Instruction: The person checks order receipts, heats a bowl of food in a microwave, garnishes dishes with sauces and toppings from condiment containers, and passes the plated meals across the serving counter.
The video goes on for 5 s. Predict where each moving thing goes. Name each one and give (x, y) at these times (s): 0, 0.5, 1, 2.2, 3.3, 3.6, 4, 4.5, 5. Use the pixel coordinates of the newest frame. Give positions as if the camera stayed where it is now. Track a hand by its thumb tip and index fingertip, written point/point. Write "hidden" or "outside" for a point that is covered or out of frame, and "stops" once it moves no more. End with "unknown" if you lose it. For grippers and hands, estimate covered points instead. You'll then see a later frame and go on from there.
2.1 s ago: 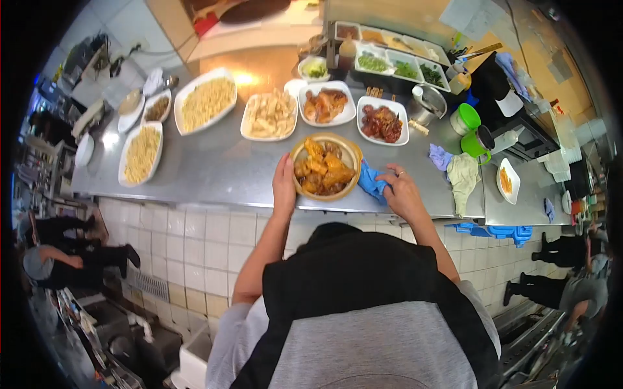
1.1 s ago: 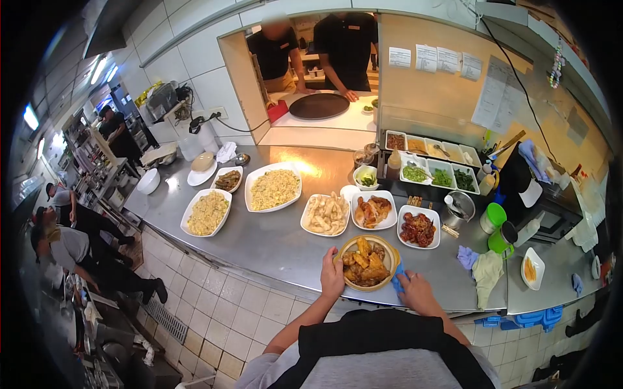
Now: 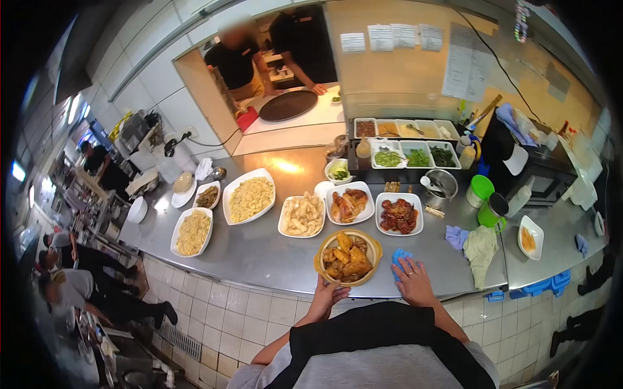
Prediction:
tan clay pot of braised chicken: (348, 258) (360, 271) (355, 260) (338, 257) (354, 247) stops
blue cleaning cloth: (400, 263) (398, 273) (387, 285) (449, 244) stops
left hand: (340, 281)/(331, 269) (343, 293)/(346, 279) (342, 287)/(341, 268) (318, 284)/(306, 269) (141, 205)/(136, 206) (159, 220)/(158, 213) (261, 258)/(262, 252) (258, 257)/(258, 251) (256, 255)/(257, 250)
right hand: (398, 283)/(396, 268) (399, 261)/(395, 250) (382, 277)/(376, 261) (397, 223)/(402, 227) (313, 230)/(310, 211) (291, 246)/(287, 233) (270, 290)/(263, 290) (260, 290)/(257, 288) (260, 288)/(259, 286)

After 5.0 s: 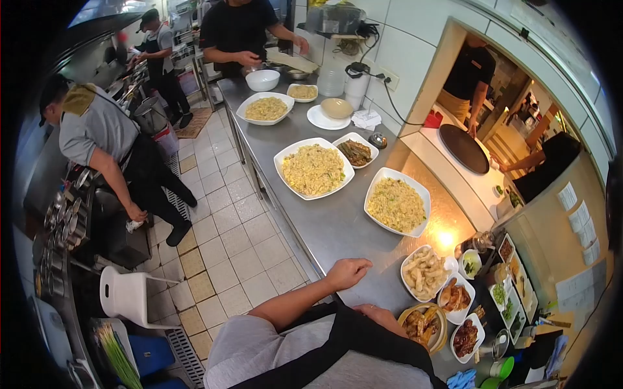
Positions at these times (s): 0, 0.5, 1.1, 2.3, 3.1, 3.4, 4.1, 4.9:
white order receipt: hidden hidden hidden hidden outside (304, 36) (292, 95) (282, 136)
white order receipt: hidden hidden hidden hidden hidden hidden (287, 78) (286, 128)
left hand: (366, 269)/(370, 264) (368, 268)/(371, 264) (368, 268)/(372, 264) (279, 183)/(285, 181) (272, 132)/(276, 132) (275, 59)/(293, 63) (285, 87)/(287, 87) (276, 133)/(278, 132)
right hand: (356, 317)/(353, 311) (369, 320)/(368, 313) unknown

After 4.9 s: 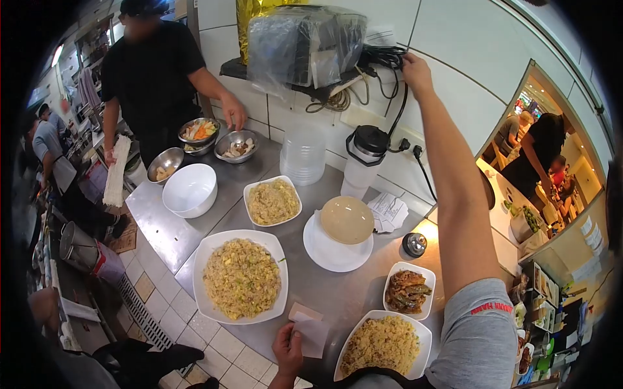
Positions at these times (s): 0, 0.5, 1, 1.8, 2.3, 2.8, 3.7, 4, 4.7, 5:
white order receipt: (311, 334) (295, 351) outside outside (462, 380) (510, 324) (554, 260) (529, 337) (517, 326) (508, 318)
white order receipt: (304, 313) (311, 331) (367, 380) (442, 381) (448, 380) (430, 386) (453, 385) (451, 358) (407, 266) (335, 157)
left hand: (297, 332)/(296, 326) (292, 340)/(303, 333) (405, 379)/(420, 379) (456, 387)/(452, 370) (463, 385)/(459, 368) outside/(431, 379) outside/(459, 385) (451, 372)/(455, 354) (409, 281)/(413, 252) (323, 160)/(304, 149)
right hand: (403, 59)/(401, 54) (385, 291)/(376, 278) (408, 378)/(402, 371) (464, 386)/(459, 377) (468, 386)/(460, 374) (526, 313)/(517, 308) (562, 265)/(559, 254) (542, 330)/(539, 326) (529, 325)/(526, 318) (521, 317)/(518, 310)

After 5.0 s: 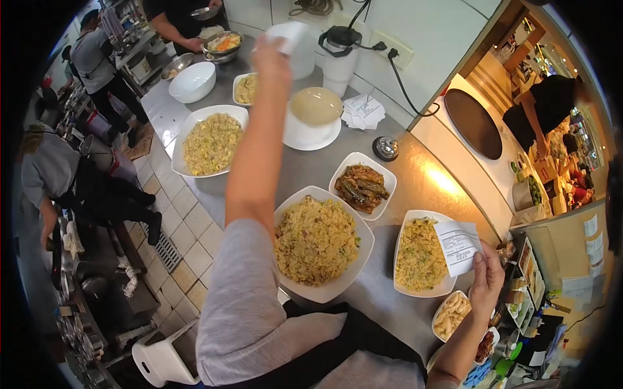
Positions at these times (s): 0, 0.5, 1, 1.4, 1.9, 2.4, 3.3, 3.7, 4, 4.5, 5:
white order receipt: (459, 247) (486, 298) (500, 346) (518, 383) (499, 387) outside hidden hidden hidden (598, 248) (600, 216)
white order receipt: (287, 38) (370, 88) (364, 108) (368, 114) stops
left hand: (273, 37)/(266, 34) (369, 97)/(369, 76) (364, 109)/(356, 99) (453, 355)/(474, 345) (468, 356)/(475, 350) (469, 373)/(481, 364) (509, 372)/(519, 366) (530, 352)/(536, 354) (536, 342)/(543, 344) (590, 230)/(592, 230) (589, 210)/(592, 206)
right hand: (478, 256)/(475, 244) (492, 313)/(494, 305) (492, 363)/(501, 356) (481, 353)/(490, 343) (527, 361)/(529, 357) (531, 330)/(525, 331) (528, 343)/(527, 344) (547, 361)/(556, 350) (548, 343)/(557, 329) (605, 225)/(605, 222) unknown

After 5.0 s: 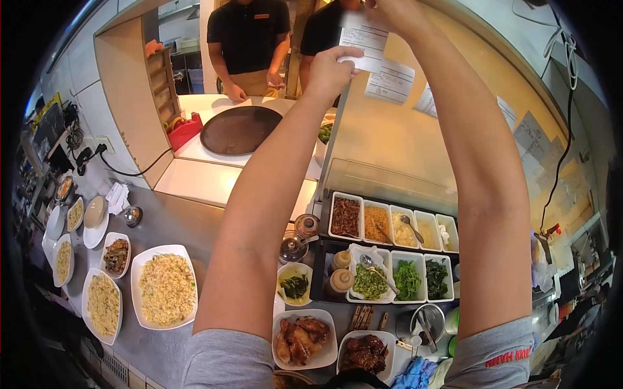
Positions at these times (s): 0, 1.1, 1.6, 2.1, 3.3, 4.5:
white order receipt: (363, 43) (514, 100) hidden hidden hidden hidden
white square plate of pale fried pieces: (242, 349) (242, 349) (242, 349) (236, 347) outside (222, 358)
squeeze bottle of brown sauce: (339, 285) (339, 285) (339, 285) (339, 285) (339, 285) (350, 296)
left hand: (353, 66)/(360, 57) outside outside (215, 357)/(220, 349) outside (197, 387)/(199, 377)
right hand: (372, 7)/(371, 6) outside outside outside outside (333, 309)/(356, 287)

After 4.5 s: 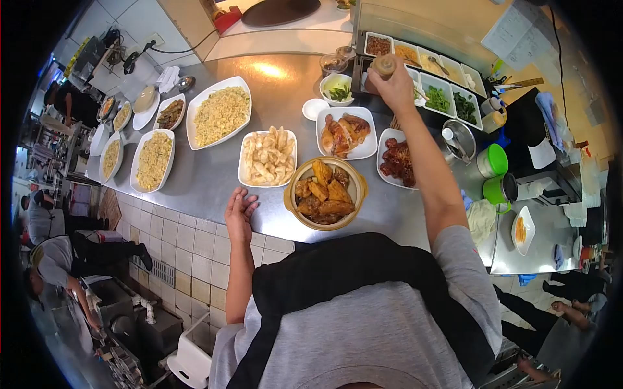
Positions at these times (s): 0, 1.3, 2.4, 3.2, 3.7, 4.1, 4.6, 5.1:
squeeze bottle of brown sauce: (382, 71) (348, 193) (376, 75) stops
sprig of green cilantro: hidden hidden hidden hidden hidden (444, 77) (342, 115) (347, 130)
left hand: (238, 194)/(242, 188) (262, 199)/(266, 193) (268, 201)/(273, 196) stops
right hand: (367, 70)/(385, 59) (358, 204)/(355, 196) (375, 76)/(383, 64) (444, 84)/(447, 80) (434, 102)/(433, 101) (452, 84)/(453, 87) (358, 114)/(362, 114) (361, 131)/(361, 127)

